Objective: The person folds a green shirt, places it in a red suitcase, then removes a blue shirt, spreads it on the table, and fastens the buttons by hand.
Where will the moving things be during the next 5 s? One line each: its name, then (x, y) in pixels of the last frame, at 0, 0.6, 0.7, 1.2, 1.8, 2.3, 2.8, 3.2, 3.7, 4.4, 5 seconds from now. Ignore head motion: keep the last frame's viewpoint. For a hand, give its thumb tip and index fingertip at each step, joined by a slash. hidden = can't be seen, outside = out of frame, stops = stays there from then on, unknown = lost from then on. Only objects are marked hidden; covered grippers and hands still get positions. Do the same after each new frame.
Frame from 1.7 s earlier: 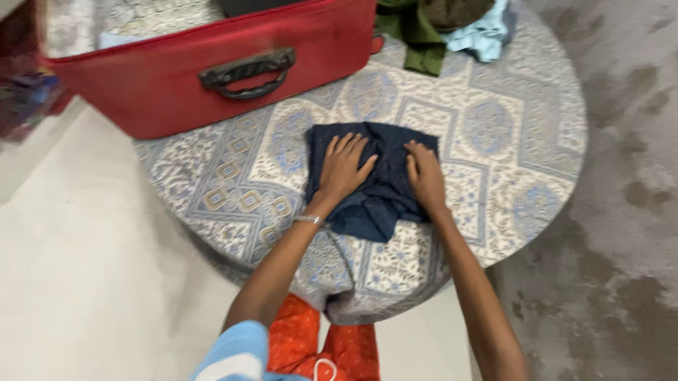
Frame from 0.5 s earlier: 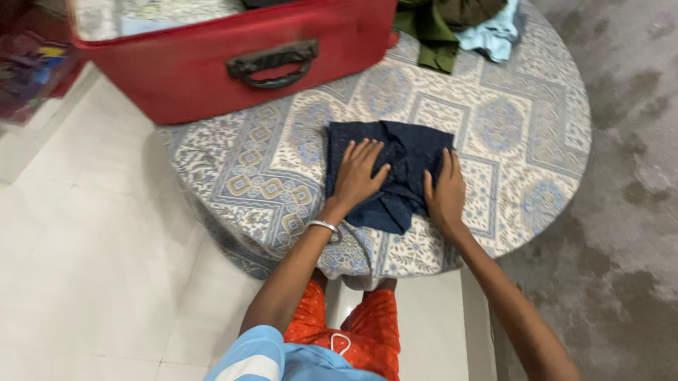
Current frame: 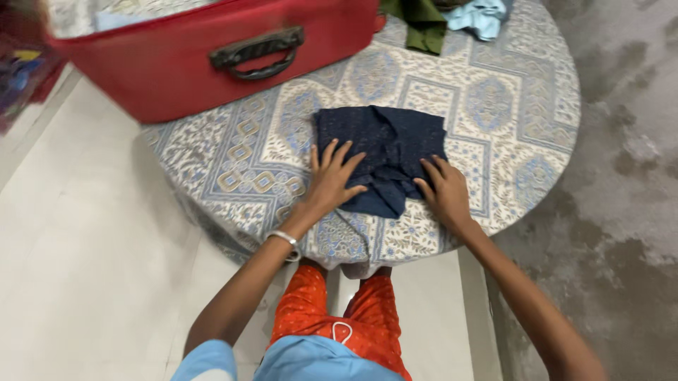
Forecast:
navy blue speckled button-up shirt: (381, 159) (377, 162) (378, 162) (378, 130) (373, 138) (373, 138) (374, 137) (368, 165) (362, 198) (357, 190) (355, 160)
left hand: (364, 189)/(360, 157) (335, 182)/(342, 153) (334, 172)/(337, 157) (358, 86)/(346, 36) (356, 146)/(338, 121) (344, 158)/(319, 144) (331, 167)/(316, 154) (307, 178)/(298, 160) (305, 209)/(297, 191) (308, 166)/(308, 166) (341, 83)/(321, 47)
right hand: (415, 181)/(425, 160) (420, 146)/(421, 152) (421, 144)/(420, 150) (424, 90)/(449, 62) (406, 130)/(418, 118) (415, 139)/(423, 136) (417, 164)/(440, 146) (422, 208)/(436, 185) (404, 226)/(408, 214) (399, 188)/(407, 178) (429, 101)/(468, 58)

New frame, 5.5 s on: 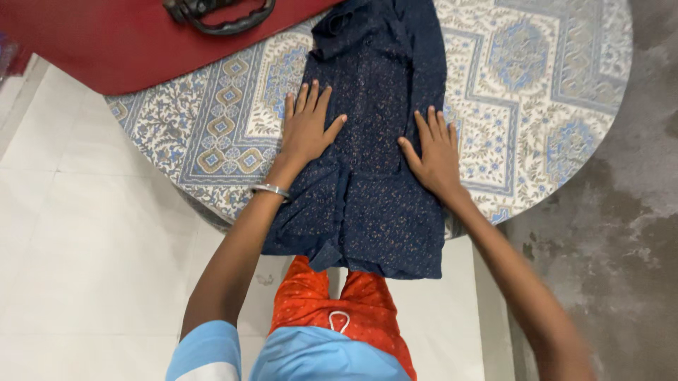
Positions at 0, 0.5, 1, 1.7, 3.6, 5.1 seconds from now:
navy blue speckled button-up shirt: (368, 132) (368, 132) (368, 137) (371, 142) (351, 155) (386, 144)
left hand: (345, 116)/(327, 85) (334, 114)/(330, 107) (343, 206)/(322, 199) (193, 171)/(187, 174) (208, 169)/(183, 158) (420, 235)/(424, 202)
right hand: (403, 140)/(422, 111) (402, 137)/(416, 114) (334, 232)/(350, 192) (532, 214)/(542, 195) (486, 310)/(486, 305) (441, 194)/(442, 186)

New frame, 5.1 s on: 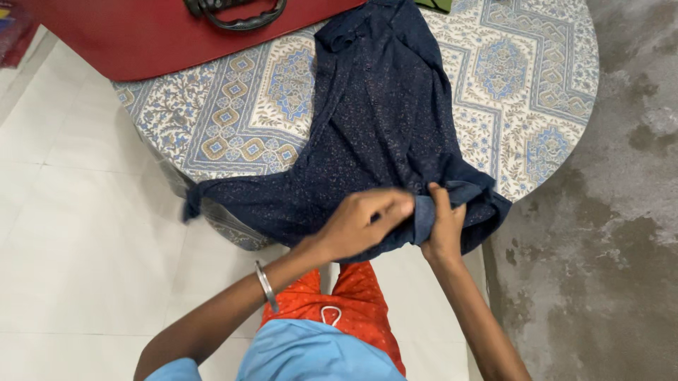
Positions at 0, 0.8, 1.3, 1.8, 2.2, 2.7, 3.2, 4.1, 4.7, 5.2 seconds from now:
navy blue speckled button-up shirt: (376, 143) (374, 138) (384, 154) (302, 160) (314, 157) (332, 211) (334, 182) (328, 210) (315, 191) (346, 195)
left hand: (413, 218)/(415, 190) (429, 224)/(429, 222) (409, 112)/(410, 113) (197, 155)/(192, 155) (278, 172)/(264, 143) (206, 198)/(218, 177) (294, 163)/(302, 147) (284, 199)/(270, 201) (225, 94)/(240, 107) (229, 142)/(215, 116)
right hand: (428, 189)/(428, 183) (341, 230)/(347, 220) (330, 233)/(357, 199) (316, 286)/(312, 228) (345, 242)/(351, 211) (428, 268)/(417, 232) (413, 229)/(453, 157) (396, 240)/(384, 232) (421, 227)/(418, 190) (503, 226)/(518, 204)

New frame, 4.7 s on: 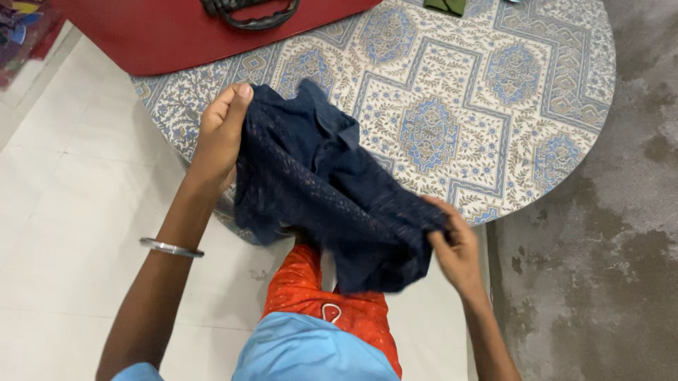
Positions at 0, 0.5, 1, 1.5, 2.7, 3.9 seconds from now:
navy blue speckled button-up shirt: (328, 190) (359, 195) (431, 134) (406, 155) (413, 145) (413, 147)
left hand: (246, 93)/(261, 105) (248, 138)/(236, 113) outside (383, 94)/(382, 73) (429, 55)/(423, 38) (427, 54)/(423, 48)
right hand: (432, 232)/(431, 195) (518, 235)/(534, 213) (663, 109)/outside (444, 98)/(446, 93) (434, 61)/(442, 48) (426, 64)/(451, 35)

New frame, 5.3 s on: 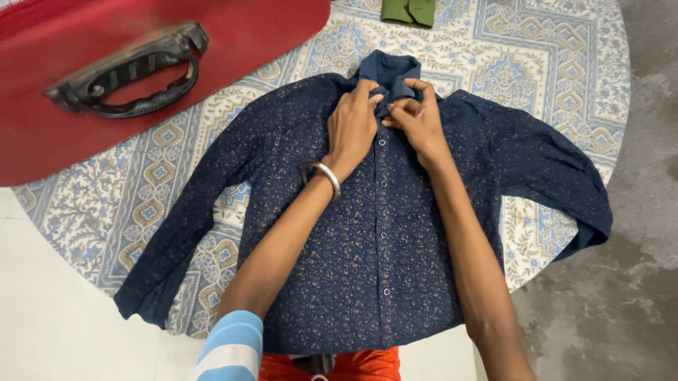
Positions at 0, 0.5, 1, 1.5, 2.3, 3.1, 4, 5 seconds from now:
left hand: (375, 96)/(373, 89) (373, 92)/(368, 88) (378, 96)/(375, 88) (361, 82)/(356, 77) (393, 132)/(388, 131) (388, 111)/(387, 99) (389, 118)/(388, 114) (385, 113)/(380, 113)
right hand: (393, 107)/(405, 83) (393, 104)/(403, 88) (394, 109)/(411, 85) (404, 98)/(417, 79) (421, 88)/(432, 69) (395, 118)/(413, 80) (402, 116)/(405, 87) (399, 112)/(400, 89)

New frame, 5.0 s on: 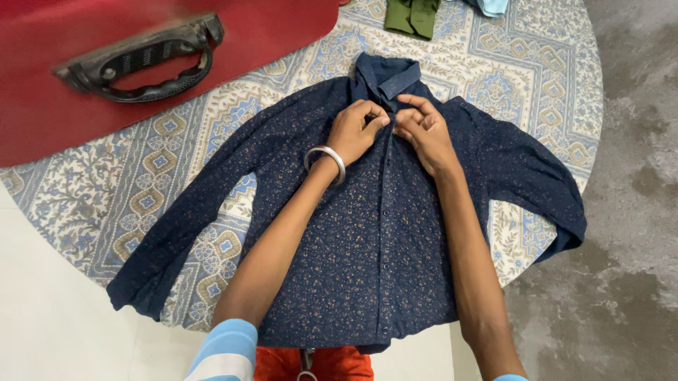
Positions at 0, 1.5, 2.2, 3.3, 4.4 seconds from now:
left hand: (387, 119)/(382, 119) (396, 160)/(381, 160) (407, 152)/(395, 147) (390, 138)/(384, 138) (394, 144)/(390, 139)
right hand: (399, 119)/(401, 98) (417, 108)/(421, 85) (428, 101)/(435, 89) (397, 140)/(395, 142) (410, 139)/(412, 139)

